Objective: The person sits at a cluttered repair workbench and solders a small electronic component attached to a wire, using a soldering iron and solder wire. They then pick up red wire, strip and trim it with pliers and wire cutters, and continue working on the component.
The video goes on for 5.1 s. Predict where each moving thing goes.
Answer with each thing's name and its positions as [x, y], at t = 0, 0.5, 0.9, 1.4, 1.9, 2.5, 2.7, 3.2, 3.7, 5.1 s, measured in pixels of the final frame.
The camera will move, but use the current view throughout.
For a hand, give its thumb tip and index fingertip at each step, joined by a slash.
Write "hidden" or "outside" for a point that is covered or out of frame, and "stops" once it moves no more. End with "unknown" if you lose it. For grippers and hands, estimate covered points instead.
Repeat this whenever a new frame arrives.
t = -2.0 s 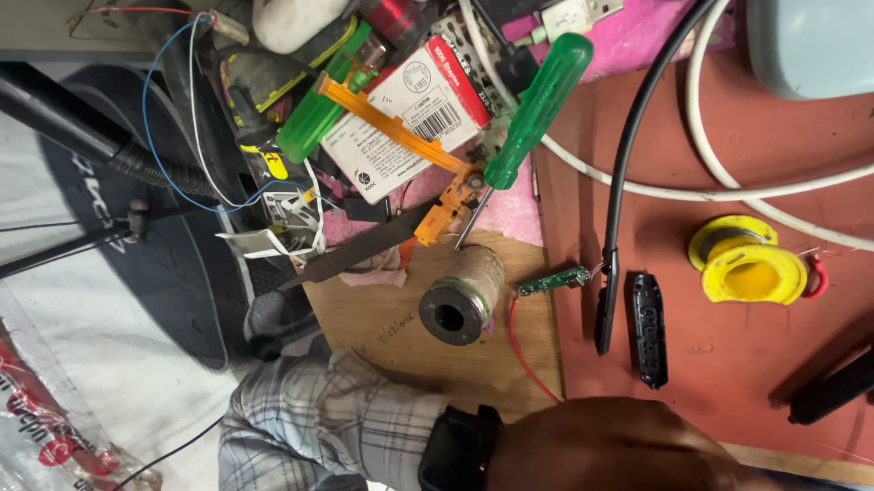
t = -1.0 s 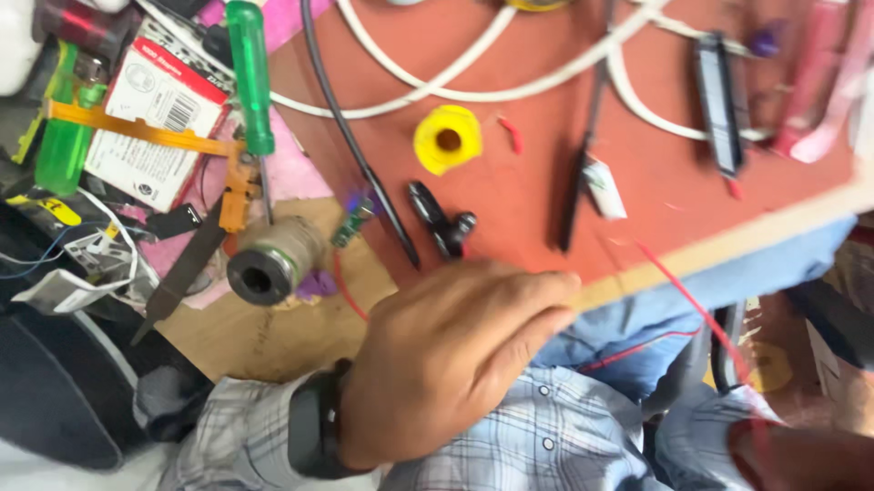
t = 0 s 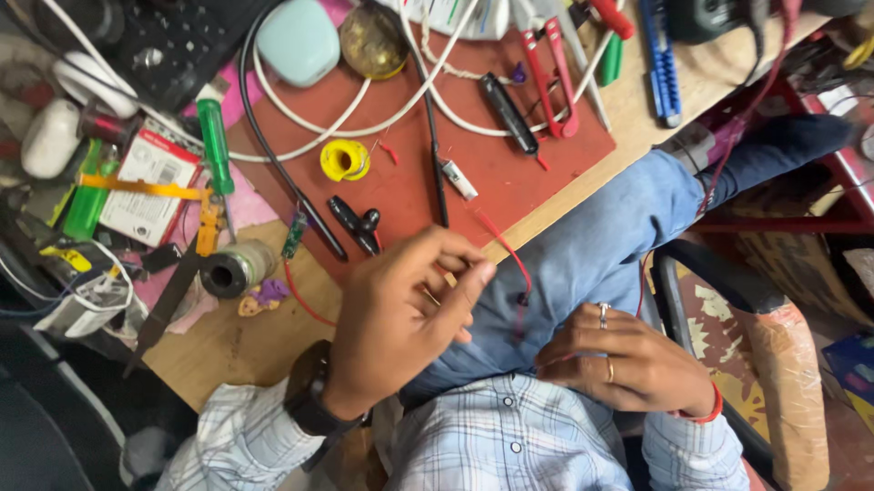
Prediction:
red thread snips: [550, 68] [550, 68] [550, 68] [550, 68] [550, 68] [550, 68] [550, 68] [550, 68] hidden [573, 271]
short red wire scrap: [542, 164] [542, 164] [542, 164] [542, 164] [535, 156] [518, 185] [525, 178] [545, 162] stops
left hand: [481, 270]/[475, 261] [401, 208]/[387, 199] [326, 174]/[329, 154] [325, 166]/[326, 148] [433, 233]/[462, 196] [460, 261]/[484, 225] [456, 263]/[483, 222] [452, 237]/[446, 218] [440, 232]/[444, 215] [461, 254]/[465, 241]
right hand: [570, 384]/[549, 373] [561, 295]/[562, 283] [523, 283]/[529, 262] [567, 176]/[576, 160] [572, 171]/[555, 149] [532, 179]/[538, 162] [496, 220]/[500, 205] [584, 141]/[601, 98] [617, 34]/[627, 24] [508, 271]/[509, 233]

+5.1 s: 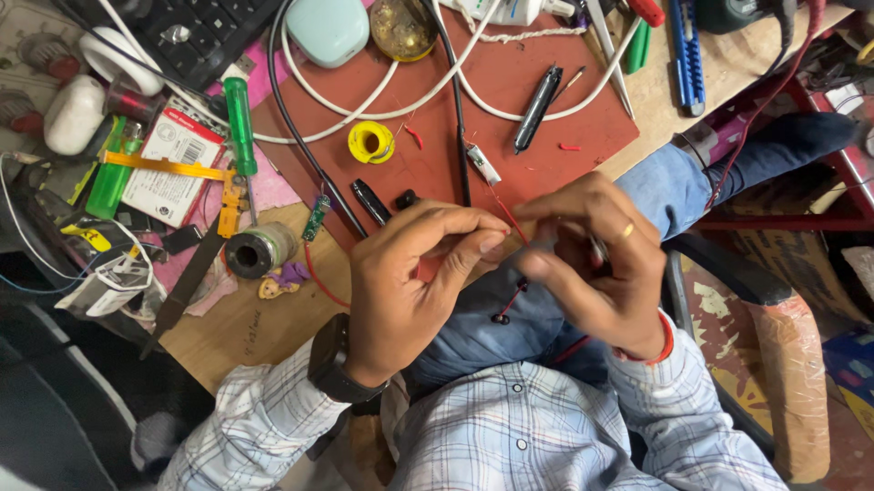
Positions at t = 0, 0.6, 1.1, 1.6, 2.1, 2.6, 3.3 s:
red thread snips: [595, 252] [614, 289] [611, 269] [605, 266] [596, 254] [604, 274] [665, 222]
left hand: [488, 234]/[491, 222] [527, 267]/[518, 250] [529, 271]/[523, 255] [532, 262]/[524, 250] [534, 282]/[524, 265] [517, 260]/[499, 255] [516, 312]/[503, 300]
right hand: [532, 252]/[533, 215] [546, 268]/[585, 246] [559, 256]/[602, 220] [551, 245]/[597, 209] [544, 258]/[557, 198] [539, 236]/[539, 232] [605, 213]/[604, 221]

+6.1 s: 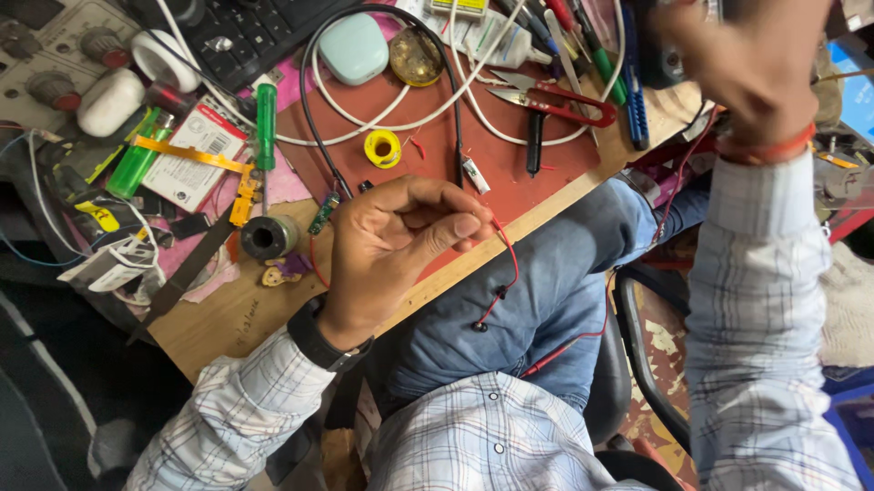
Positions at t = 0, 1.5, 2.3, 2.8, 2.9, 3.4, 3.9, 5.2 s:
left hand: [468, 222]/[472, 205] [471, 270]/[460, 250] [475, 275]/[473, 252] [475, 263]/[475, 243] [474, 259]/[475, 243] [473, 259]/[476, 239] [476, 261]/[481, 241] [475, 245]/[469, 224]
right hand: [680, 36]/outside [578, 304]/[511, 249] [571, 305]/[517, 271] [575, 297]/[514, 261] [573, 297]/[515, 263] [572, 294]/[524, 265] [582, 302]/[525, 275] [555, 286]/[534, 228]

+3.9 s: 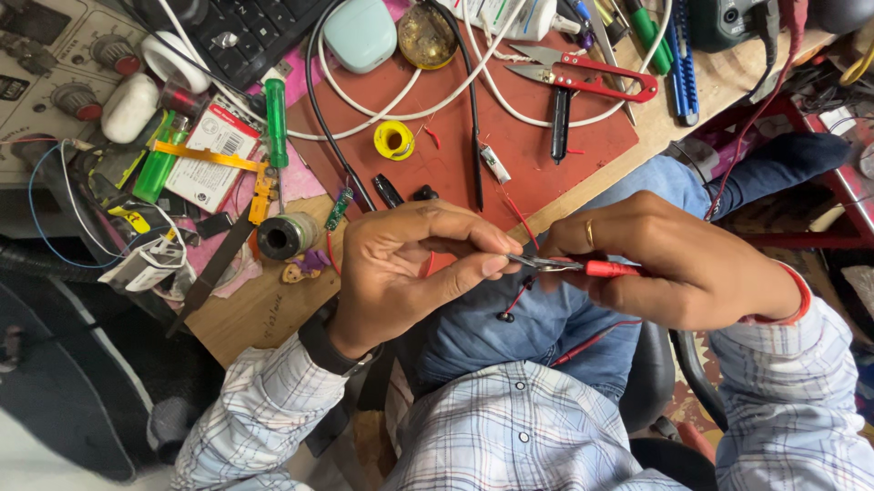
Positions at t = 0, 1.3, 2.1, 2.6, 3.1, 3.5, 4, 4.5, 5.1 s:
red-handled wire cutters: [574, 266] [558, 265] [546, 267] [543, 270] [542, 273] [554, 280] stops
left hand: [491, 262]/[496, 241] [490, 245]/[479, 225] [470, 238]/[476, 223] [481, 248]/[471, 225] [472, 245]/[474, 227] [494, 264]/[487, 239] [491, 261]/[487, 241] [478, 252]/[481, 231] [484, 255]/[484, 230]
right hand: [611, 302]/[549, 270] [582, 284]/[557, 222] [562, 290]/[539, 223] [563, 290]/[523, 236] [559, 295]/[527, 232] [565, 314]/[508, 268] [570, 300]/[517, 242] [570, 301]/[537, 220] [576, 299]/[533, 248]

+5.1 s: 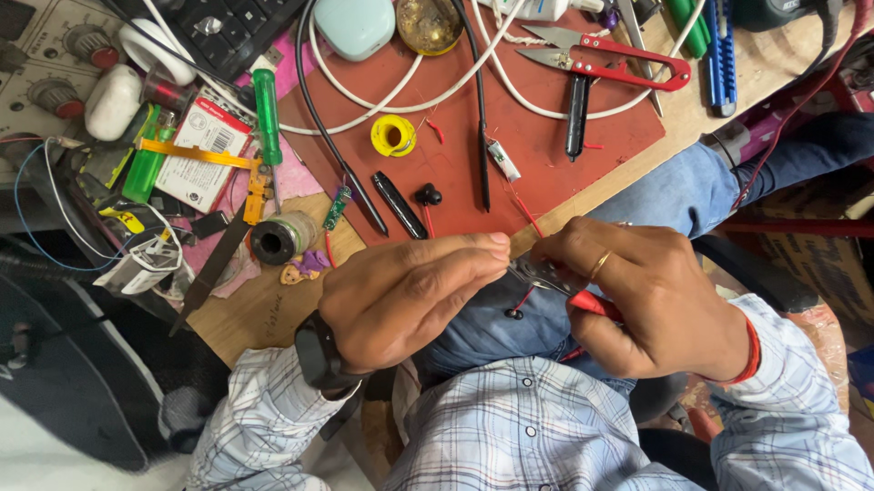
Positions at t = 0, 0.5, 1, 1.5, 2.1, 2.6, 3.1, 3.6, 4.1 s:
left hand: [488, 267]/[488, 245] [494, 262]/[490, 243] [493, 263]/[489, 245] [496, 277]/[495, 258] [497, 286]/[497, 267] [496, 287]/[495, 264] [500, 284]/[499, 267] [507, 287]/[503, 272] [503, 294]/[500, 275]
right hand: [587, 309]/[543, 254] [583, 302]/[529, 259] [579, 303]/[524, 259] [591, 317]/[534, 266] [583, 323]/[537, 274] [582, 324]/[532, 274] [599, 321]/[544, 273] [593, 325]/[550, 257] [581, 324]/[542, 262]

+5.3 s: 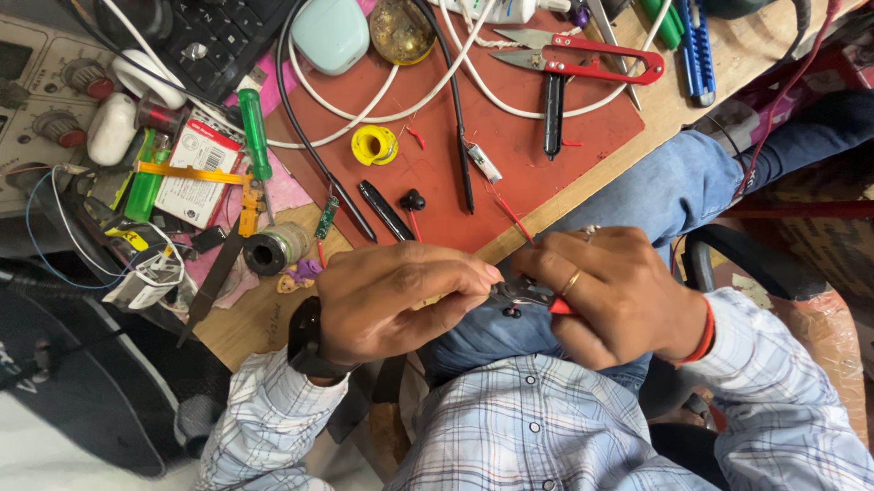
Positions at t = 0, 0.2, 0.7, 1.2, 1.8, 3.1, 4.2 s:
red-handled wire cutters: [544, 297] [547, 297] [541, 293] [541, 293] [545, 281] [534, 232] [532, 233]
left hand: [478, 287]/[474, 274] [485, 291]/[478, 277] [483, 294]/[476, 276] [483, 292]/[476, 278] [475, 280]/[471, 266] [444, 228]/[458, 219] [444, 228]/[457, 223]
right hand: [562, 311]/[522, 261] [575, 309]/[530, 263] [557, 299]/[535, 250] [560, 303]/[532, 246] [569, 292]/[539, 225] [569, 231]/[537, 162] [573, 225]/[556, 180]

